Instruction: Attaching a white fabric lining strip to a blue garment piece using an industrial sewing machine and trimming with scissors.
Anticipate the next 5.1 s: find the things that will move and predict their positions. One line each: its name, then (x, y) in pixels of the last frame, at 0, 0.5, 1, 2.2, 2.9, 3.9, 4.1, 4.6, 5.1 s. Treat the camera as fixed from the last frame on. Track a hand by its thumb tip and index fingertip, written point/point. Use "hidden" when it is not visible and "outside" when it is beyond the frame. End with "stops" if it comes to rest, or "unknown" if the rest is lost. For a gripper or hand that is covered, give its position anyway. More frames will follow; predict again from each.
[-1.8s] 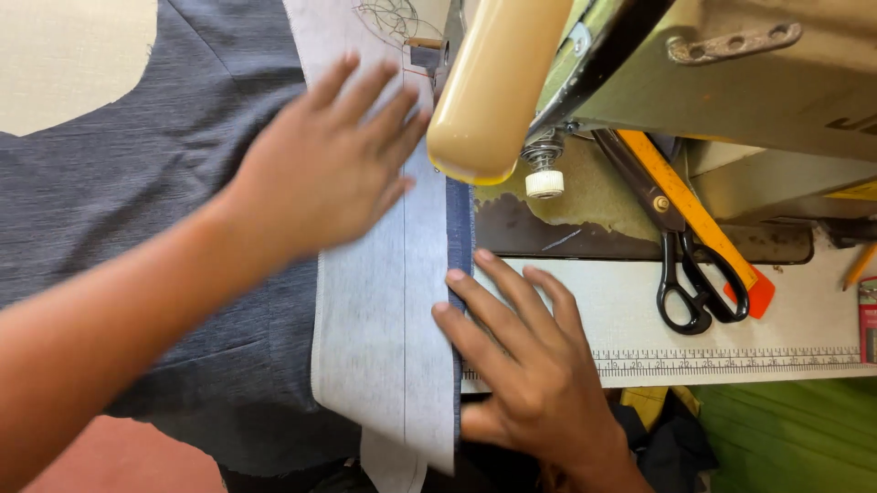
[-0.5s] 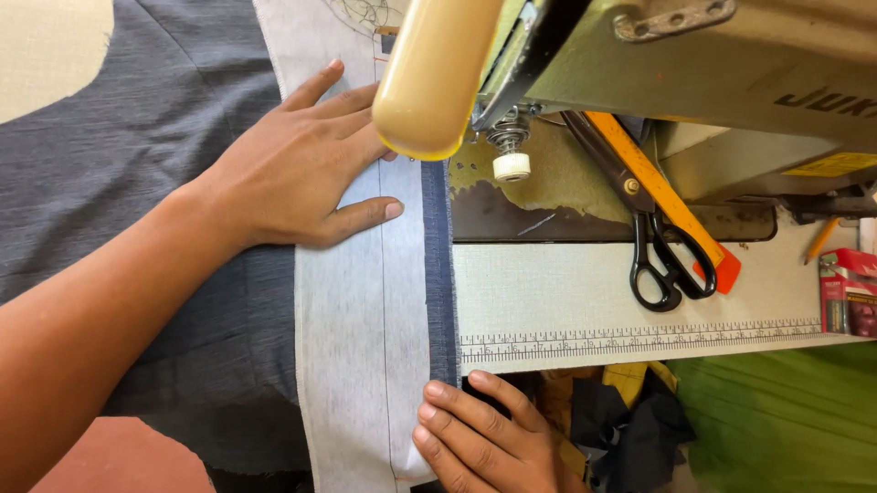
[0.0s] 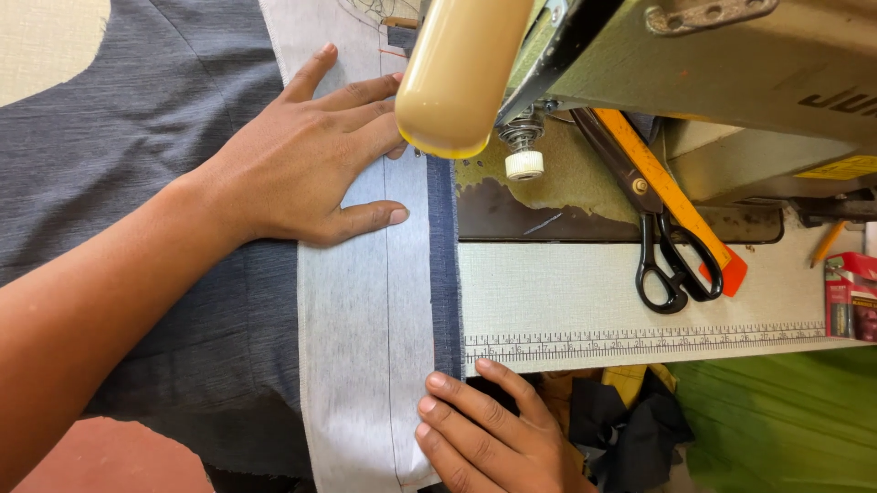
blue garment piece: (151, 151) (172, 110) (163, 38) (132, 161) (138, 150) (130, 163) (133, 163) (141, 168) (134, 134)
white fabric lining strip: (363, 253) (367, 242) (333, 173) (353, 153) (349, 166) (357, 157) (357, 157) (364, 173) (382, 182)
left hand: (398, 218)/(399, 148) (399, 197)/(415, 129) (384, 141)/(424, 63) (400, 398)/(404, 322) (305, 403)/(308, 287) (394, 431)/(393, 388) (385, 417)/(394, 389) (375, 425)/(396, 390) (409, 224)/(385, 162)
right hand: (429, 440)/(419, 436) (422, 402)/(425, 415) (419, 331)/(427, 353) (428, 387)/(418, 373) (434, 388)/(423, 370) (434, 393)/(422, 379) (432, 394)/(423, 379) (449, 404)/(424, 371) (464, 418)/(426, 375)

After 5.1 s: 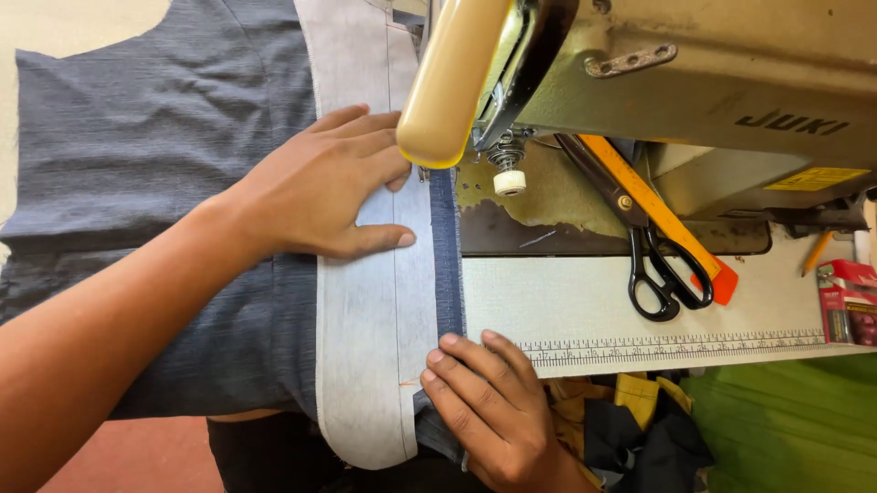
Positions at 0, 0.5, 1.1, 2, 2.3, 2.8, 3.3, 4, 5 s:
blue garment piece: (178, 171) (218, 141) (216, 108) (214, 188) (204, 176) (239, 135) (228, 98) (201, 85) (202, 44)
white fabric lining strip: (384, 205) (377, 260) (343, 223) (375, 193) (384, 216) (375, 110) (392, 169) (377, 87) (374, 39)
left hand: (409, 243)/(387, 189) (405, 245)/(409, 185) (395, 203)/(423, 124) (416, 383)/(395, 294) (410, 257)/(387, 195) (405, 258)/(419, 161) (412, 241)/(407, 144) (414, 245)/(432, 142) (406, 196)/(422, 93)
right hand: (461, 415)/(426, 379) (433, 378)/(426, 374) (438, 341)/(425, 342) (439, 388)/(439, 315) (430, 400)/(437, 319) (438, 377)/(441, 311) (434, 346)/(459, 308) (430, 316)/(438, 233) (515, 282)/(533, 209)

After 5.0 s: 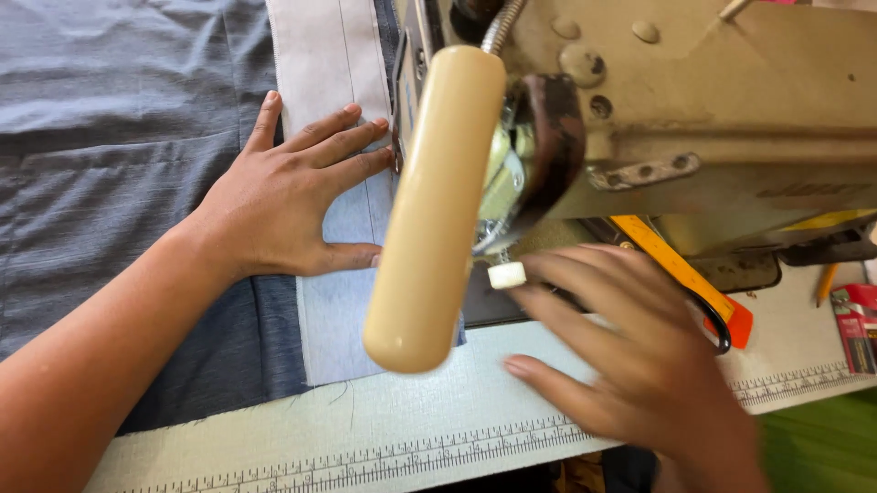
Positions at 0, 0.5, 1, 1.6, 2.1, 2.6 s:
blue garment piece: (144, 130) (114, 157) (71, 278) (135, 387) (150, 365) (143, 351)
white fabric lining strip: (336, 103) (336, 186) (283, 230) (189, 259) (202, 257) (198, 239)
left hand: (384, 261)/(392, 151) (363, 281)/(380, 136) (311, 327)/(233, 219) (400, 424)/(409, 294) (396, 429)/(402, 292) (392, 412)/(403, 284)

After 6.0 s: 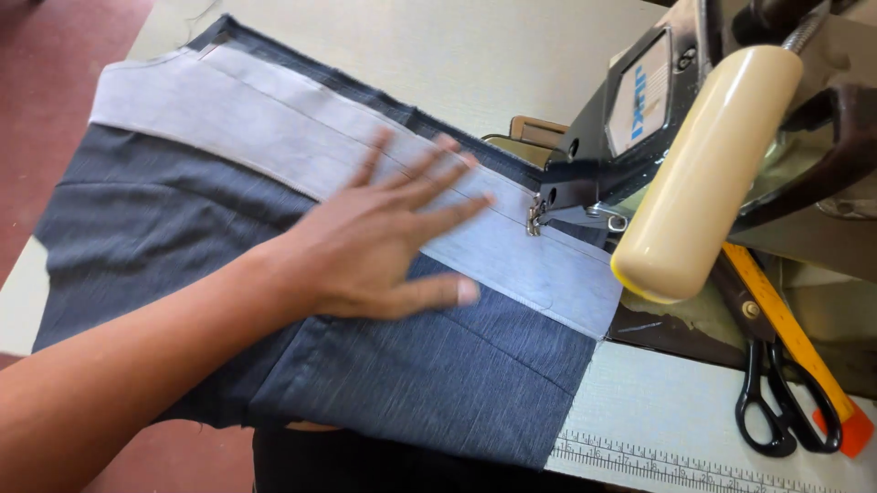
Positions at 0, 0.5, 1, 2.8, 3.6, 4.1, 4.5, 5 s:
blue garment piece: (281, 274) (321, 236) (309, 179) (387, 143) (387, 143) (365, 168) (365, 170) (371, 171)
white fabric lining strip: (336, 164) (468, 165) (495, 159) hidden (521, 198) (524, 168) (512, 178) (497, 157)
left hand: (471, 288)/(489, 190) (440, 135)/(439, 40) (502, 194)/(495, 110) unknown

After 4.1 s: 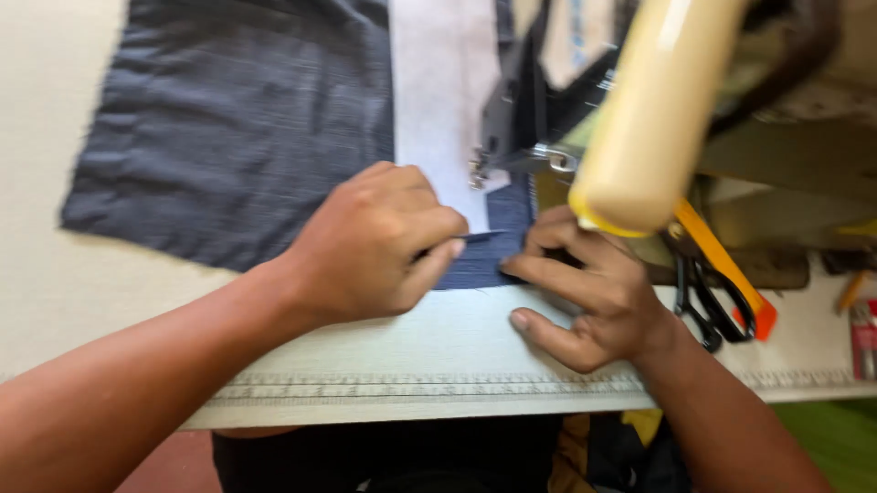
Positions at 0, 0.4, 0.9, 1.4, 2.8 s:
blue garment piece: (260, 116) (263, 118) (273, 119) (263, 130) (274, 153)
white fabric lining strip: (441, 96) (435, 108) (420, 87) (448, 118) (452, 142)
left hand: (457, 245)/(456, 244) (456, 215)/(460, 214) (453, 232)/(419, 238) (472, 255)/(450, 263) (469, 253)/(445, 267)
right hand: (515, 307)/(509, 266) (518, 343)/(484, 281) (525, 350)/(493, 284) (534, 348)/(495, 289) (523, 337)/(495, 292)

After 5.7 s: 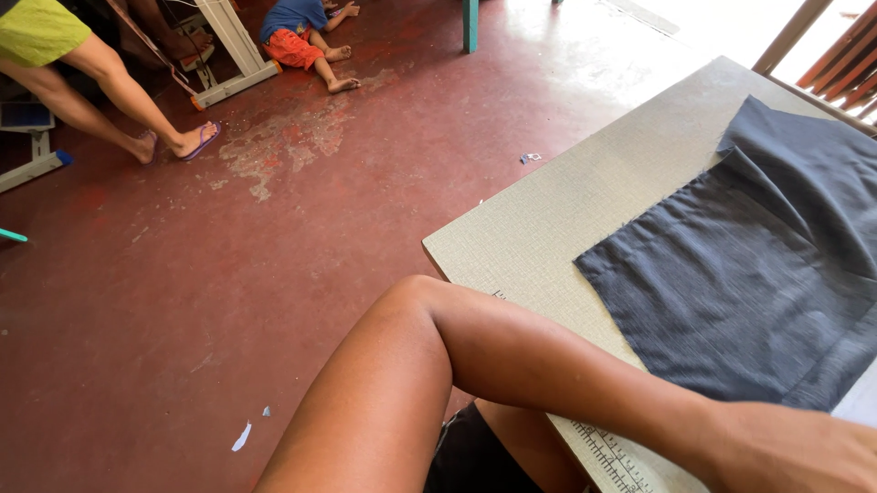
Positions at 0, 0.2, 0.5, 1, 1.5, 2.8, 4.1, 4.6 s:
blue garment piece: (754, 267) (754, 267) (791, 291) (801, 304) (802, 320) (781, 327) (764, 345) (757, 342)
white fabric lining strip: (861, 397) (861, 397) outside outside outside outside outside outside
left hand: outside outside outside outside/(850, 472) outside (864, 490)/outside outside outside

